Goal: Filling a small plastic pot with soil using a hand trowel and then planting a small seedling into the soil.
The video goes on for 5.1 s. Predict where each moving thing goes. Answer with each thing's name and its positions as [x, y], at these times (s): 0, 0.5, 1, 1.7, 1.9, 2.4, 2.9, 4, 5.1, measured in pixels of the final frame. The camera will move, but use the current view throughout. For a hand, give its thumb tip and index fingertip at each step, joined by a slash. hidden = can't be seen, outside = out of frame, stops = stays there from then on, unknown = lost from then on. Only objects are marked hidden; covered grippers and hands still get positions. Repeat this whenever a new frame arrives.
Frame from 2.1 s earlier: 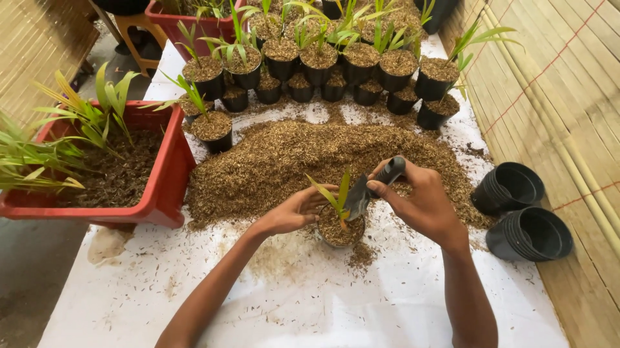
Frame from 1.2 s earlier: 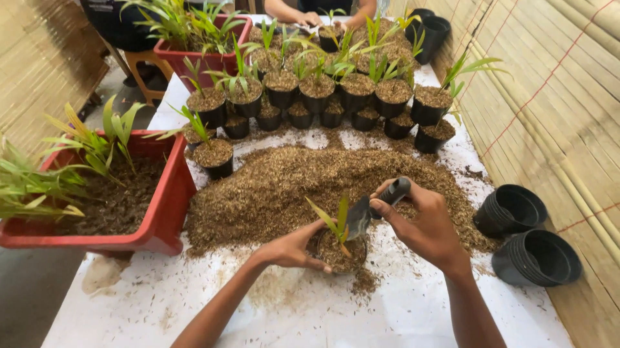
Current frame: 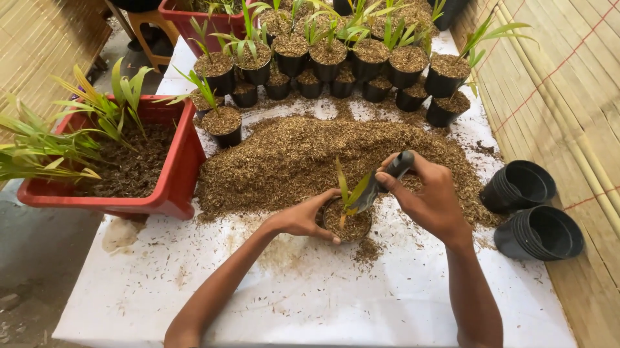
right hand: [375, 179]/[379, 170] [374, 185]/[379, 178] [380, 176]/[387, 171] [384, 176]/[389, 166] [382, 188]/[385, 177] [389, 181]/[397, 165] [388, 181]/[396, 173] [386, 183]/[391, 170] [393, 174]/[400, 160]

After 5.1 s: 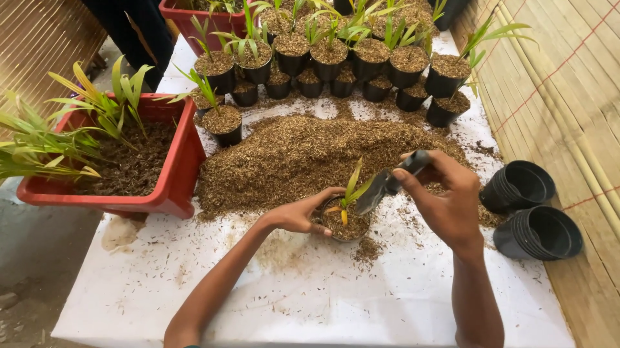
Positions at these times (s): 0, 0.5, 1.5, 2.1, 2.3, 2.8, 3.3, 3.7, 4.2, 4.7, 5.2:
dark hand trowel: [389, 182] [382, 188] [401, 180] [428, 208] [401, 213] [396, 191] [397, 195] [397, 189] [392, 190] [386, 195] [381, 200]
left hand: [332, 239]/[349, 192] [326, 228]/[349, 191] [323, 213]/[344, 193] [329, 233]/[348, 204] [321, 227]/[344, 200] [329, 237]/[341, 196] [331, 235]/[342, 196] [332, 236]/[341, 191] [334, 237]/[342, 172] [333, 239]/[329, 163] [326, 234]/[319, 161]
right hand: [394, 173]/[401, 159] [381, 184]/[388, 172] [410, 168]/[418, 163] [452, 211]/[458, 213] [423, 214]/[420, 208] [419, 200]/[416, 191] [415, 204]/[412, 203] [427, 199]/[422, 198] [426, 201]/[421, 202] [417, 200]/[411, 199] [412, 206]/[408, 202]

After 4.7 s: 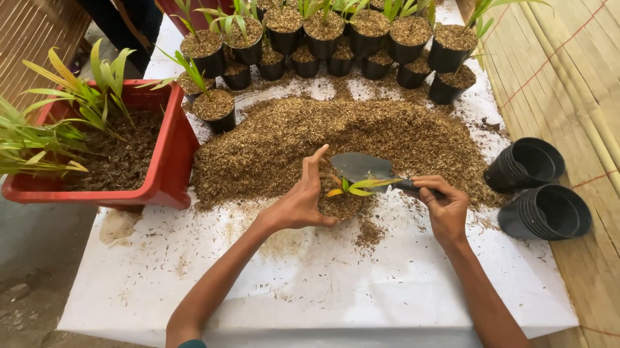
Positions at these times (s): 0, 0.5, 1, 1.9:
dark hand trowel: [387, 179] [381, 184] [382, 181] [414, 175]
left hand: [332, 228]/[325, 148] [325, 222]/[315, 146] [311, 195]/[318, 154] [320, 218]/[335, 170]
right hand: [418, 184]/[412, 183] [414, 190]/[409, 185] [413, 189]/[408, 185] [439, 184]/[437, 178]

